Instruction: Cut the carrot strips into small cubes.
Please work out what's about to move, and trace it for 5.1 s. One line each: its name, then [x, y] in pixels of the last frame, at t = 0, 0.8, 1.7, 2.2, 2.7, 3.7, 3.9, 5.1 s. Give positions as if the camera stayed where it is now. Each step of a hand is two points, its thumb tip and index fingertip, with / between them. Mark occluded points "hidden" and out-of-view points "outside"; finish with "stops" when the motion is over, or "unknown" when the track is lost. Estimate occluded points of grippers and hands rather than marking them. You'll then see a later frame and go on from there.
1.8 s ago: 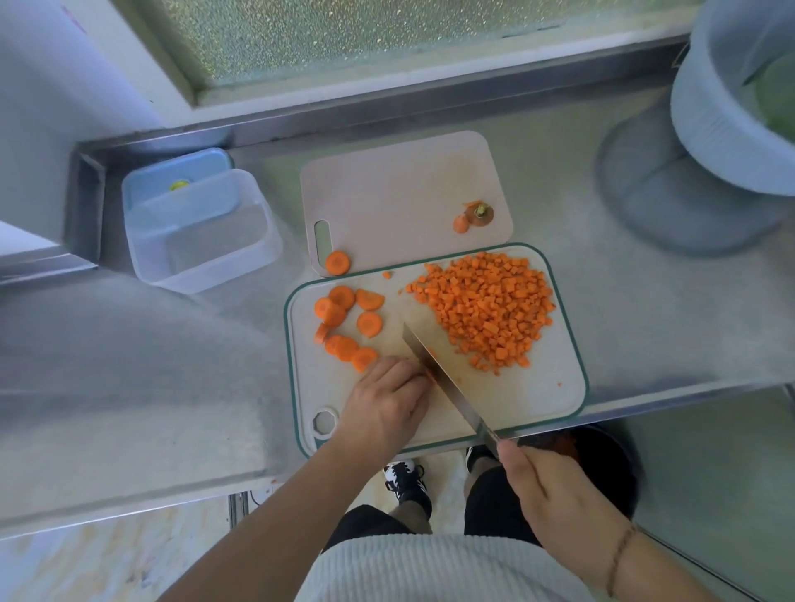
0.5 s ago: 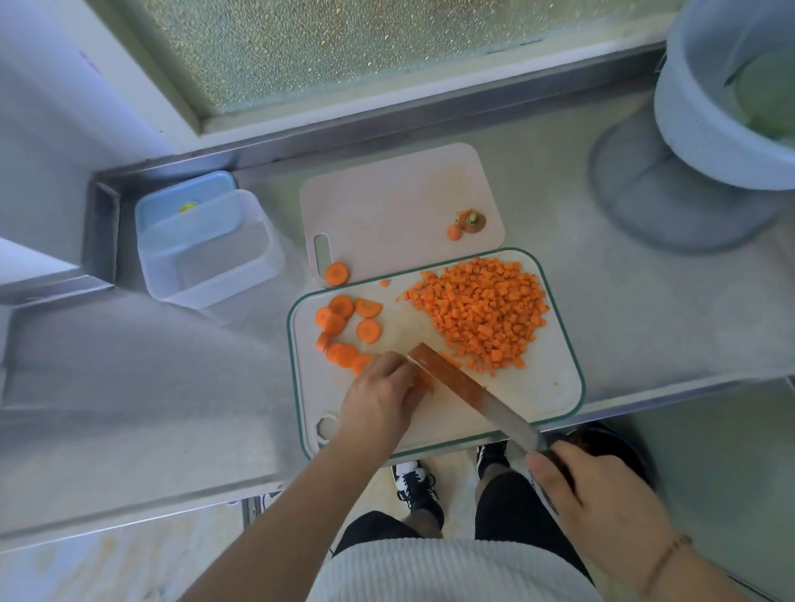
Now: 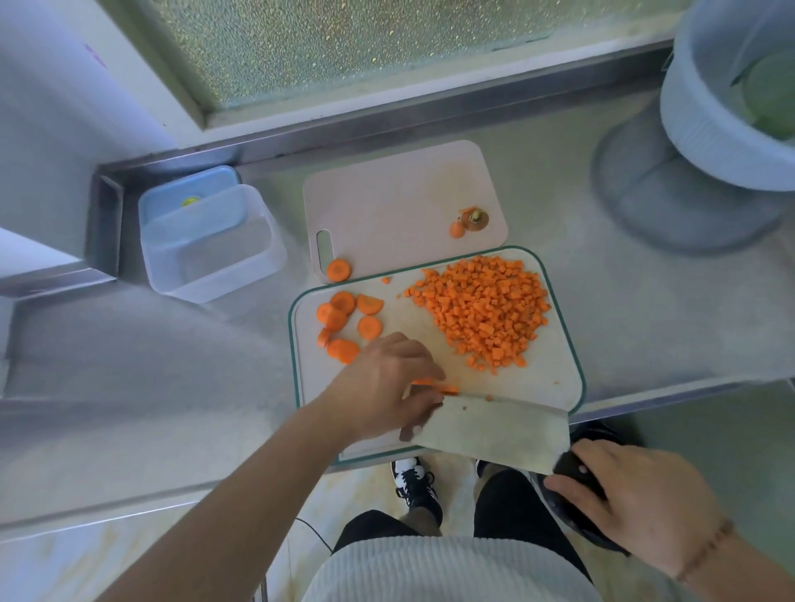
cleaver with black handle: [528, 447] [514, 396] [494, 409] [485, 395] [471, 392] [461, 409] [464, 394] [467, 412]
bunch of carrot strips: [432, 386] [425, 374] [451, 378] [451, 376] [448, 381] [449, 375] hidden hidden
round carrot slice: [364, 360] [364, 360] [364, 360] [364, 360] [364, 360] [364, 360] [364, 360] [421, 381]
left hand: [440, 391]/[437, 381] [421, 382]/[424, 361] [448, 381]/[450, 373] [443, 383]/[446, 376] [435, 385]/[443, 378] [405, 374]/[429, 377] [415, 368]/[431, 374] [422, 394]/[421, 385]
right hand: [552, 469]/[588, 479] [539, 429]/[547, 462] [525, 437]/[546, 483] [517, 414]/[530, 462] [501, 412]/[515, 459] [485, 429]/[478, 466] [487, 421]/[494, 468] [493, 439]/[505, 481]

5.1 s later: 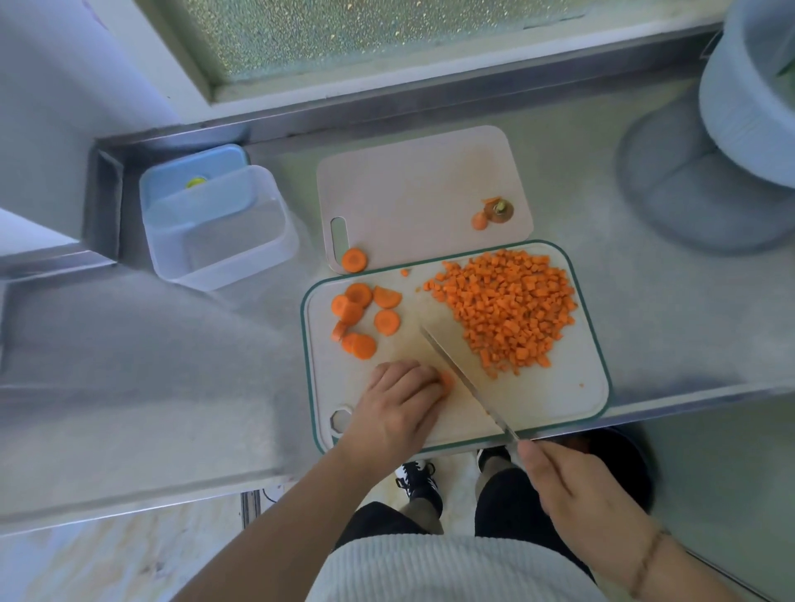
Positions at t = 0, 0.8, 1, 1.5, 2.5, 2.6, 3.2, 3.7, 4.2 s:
cleaver with black handle: [494, 416] [489, 431] [477, 419] [481, 436] [540, 430] [545, 431] [559, 422] [592, 407] [605, 372]
round carrot slice: [442, 380] [438, 372] [437, 371] [435, 368] [452, 370] [453, 369] [432, 376] [427, 371] hidden
left hand: [441, 393]/[440, 383] [438, 389]/[438, 387] [438, 388]/[440, 386] [428, 389]/[432, 390] [424, 383]/[431, 370] [422, 387]/[430, 369] [451, 390]/[451, 386] [417, 364]/[417, 360] [504, 332]/[492, 328]
right hand: [525, 446]/[533, 489] [535, 460]/[532, 502] [514, 443]/[500, 473] [514, 460]/[518, 504] [633, 491]/[594, 475] [642, 497]/[594, 467] [650, 466]/[580, 407] [669, 432]/[622, 406] [742, 405]/[620, 358]

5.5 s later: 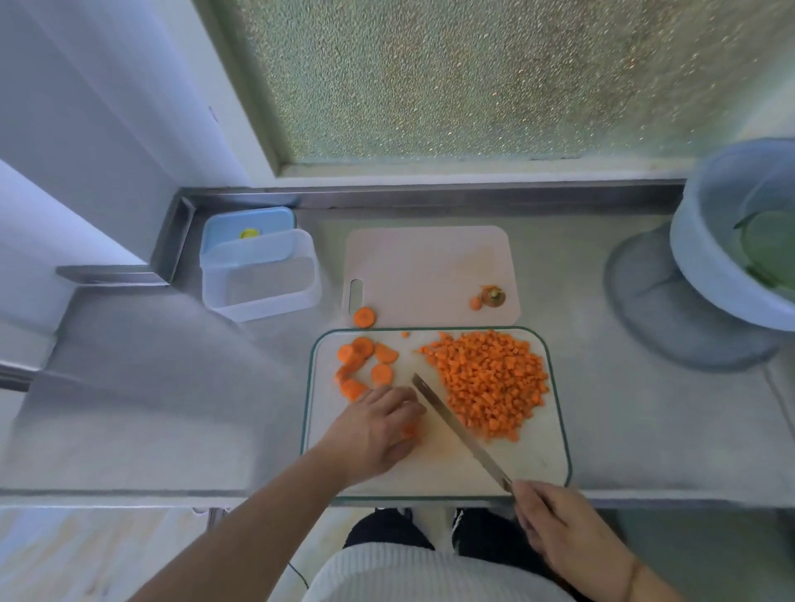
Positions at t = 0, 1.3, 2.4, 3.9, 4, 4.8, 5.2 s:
cleaver with black handle: [487, 463] [463, 470] [480, 468] [450, 456] [464, 463] [455, 479] [444, 462]
round carrot slice: [412, 429] [435, 436] [429, 438] [433, 444] [432, 445] [430, 447] [434, 441]
left hand: [416, 438]/[419, 408] [431, 444]/[431, 437] [415, 383]/[416, 387] [429, 445]/[430, 443] stops
right hand: [511, 483]/[525, 524] [481, 502]/[493, 549] [496, 501]/[510, 549] [475, 479]/[467, 517] [489, 485]/[477, 528] [484, 514]/[481, 553] [465, 483]/[461, 531]

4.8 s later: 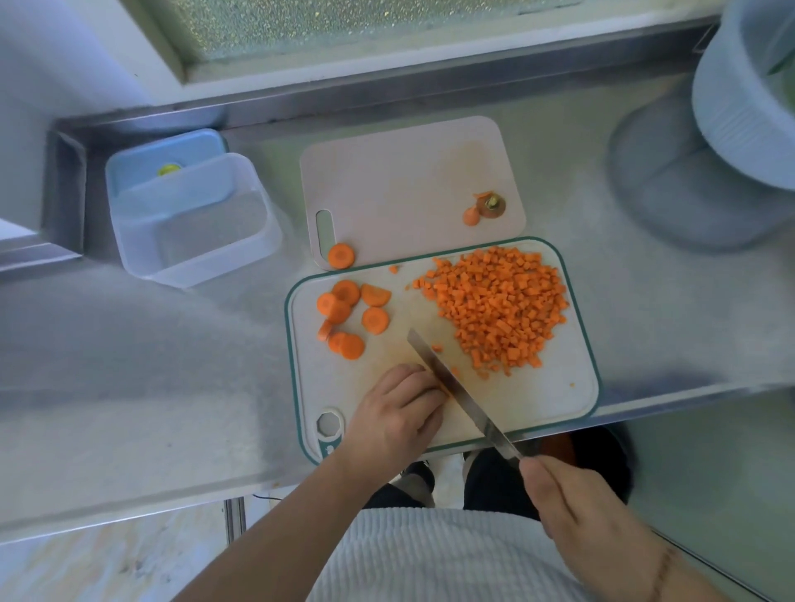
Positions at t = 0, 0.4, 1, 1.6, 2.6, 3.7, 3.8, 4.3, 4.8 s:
cleaver with black handle: [488, 428] [471, 410] [464, 416] [504, 399] [494, 434] [489, 450] [480, 444] [522, 431] [568, 389]
round carrot slice: [446, 391] [450, 384] [445, 374] hidden hidden hidden hidden hidden hidden
round carrot slice: [375, 319] [375, 319] [375, 319] [375, 319] [436, 381] [438, 383] [437, 383] [452, 388] [471, 396]
left hand: [437, 392]/[440, 390] [440, 394]/[442, 393] [434, 394]/[434, 393] [368, 338]/[371, 323] [437, 394]/[440, 386] [424, 394]/[425, 393] [422, 391]/[426, 391] [371, 377]/[386, 376] [499, 343]/[461, 349]
right hand: [536, 468]/[527, 499] [501, 431]/[503, 482] [497, 447]/[497, 485] [548, 423]/[542, 462] [532, 461]/[523, 480] [559, 501]/[529, 504] [533, 481]/[518, 499] [563, 471]/[579, 487] [570, 410]/[584, 402]

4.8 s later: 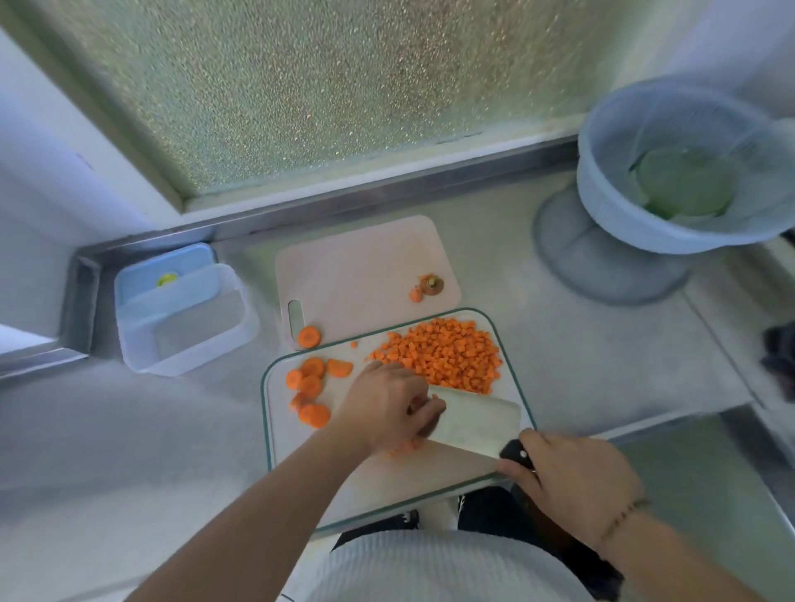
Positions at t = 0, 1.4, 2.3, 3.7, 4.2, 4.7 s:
cleaver with black handle: [493, 434] [511, 380] [502, 379] [438, 446] [419, 451] [432, 475]
round carrot slice: [405, 447] [405, 447] [405, 447] [377, 449] [369, 440] [376, 435]
left hand: [439, 400]/[411, 409] [397, 384]/[378, 393] [418, 391]/[419, 380] [385, 443]/[386, 433] [393, 427]/[371, 438] [391, 446]/[394, 437]
right hand: [490, 452]/[512, 445] [532, 368]/[528, 424] [524, 373]/[520, 428] [454, 444]/[484, 487] [429, 465]/[449, 498] [457, 500]/[459, 517]

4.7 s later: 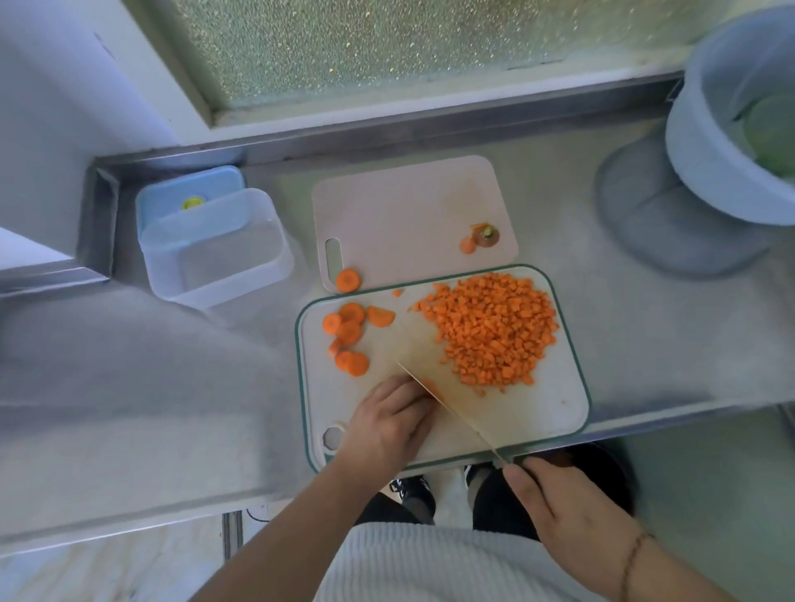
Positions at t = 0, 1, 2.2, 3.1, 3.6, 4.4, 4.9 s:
cleaver with black handle: [482, 438] [476, 448] [478, 428] [477, 422] [459, 422] [473, 433] [464, 425]
half-round carrot slice: [380, 317] [380, 317] [380, 317] [428, 395] [415, 383] stops
left hand: [432, 403]/[436, 394] [420, 410]/[423, 406] [378, 390]/[384, 385] [417, 409]/[427, 397] [419, 418]/[424, 407] [417, 414]/[425, 401] [412, 410]/[422, 399]
right hand: [517, 469]/[502, 482] [507, 470]/[504, 504] [505, 444]/[516, 489] [507, 446]/[505, 483] [485, 448]/[471, 475] [508, 464]/[491, 479] [498, 454]/[478, 469]

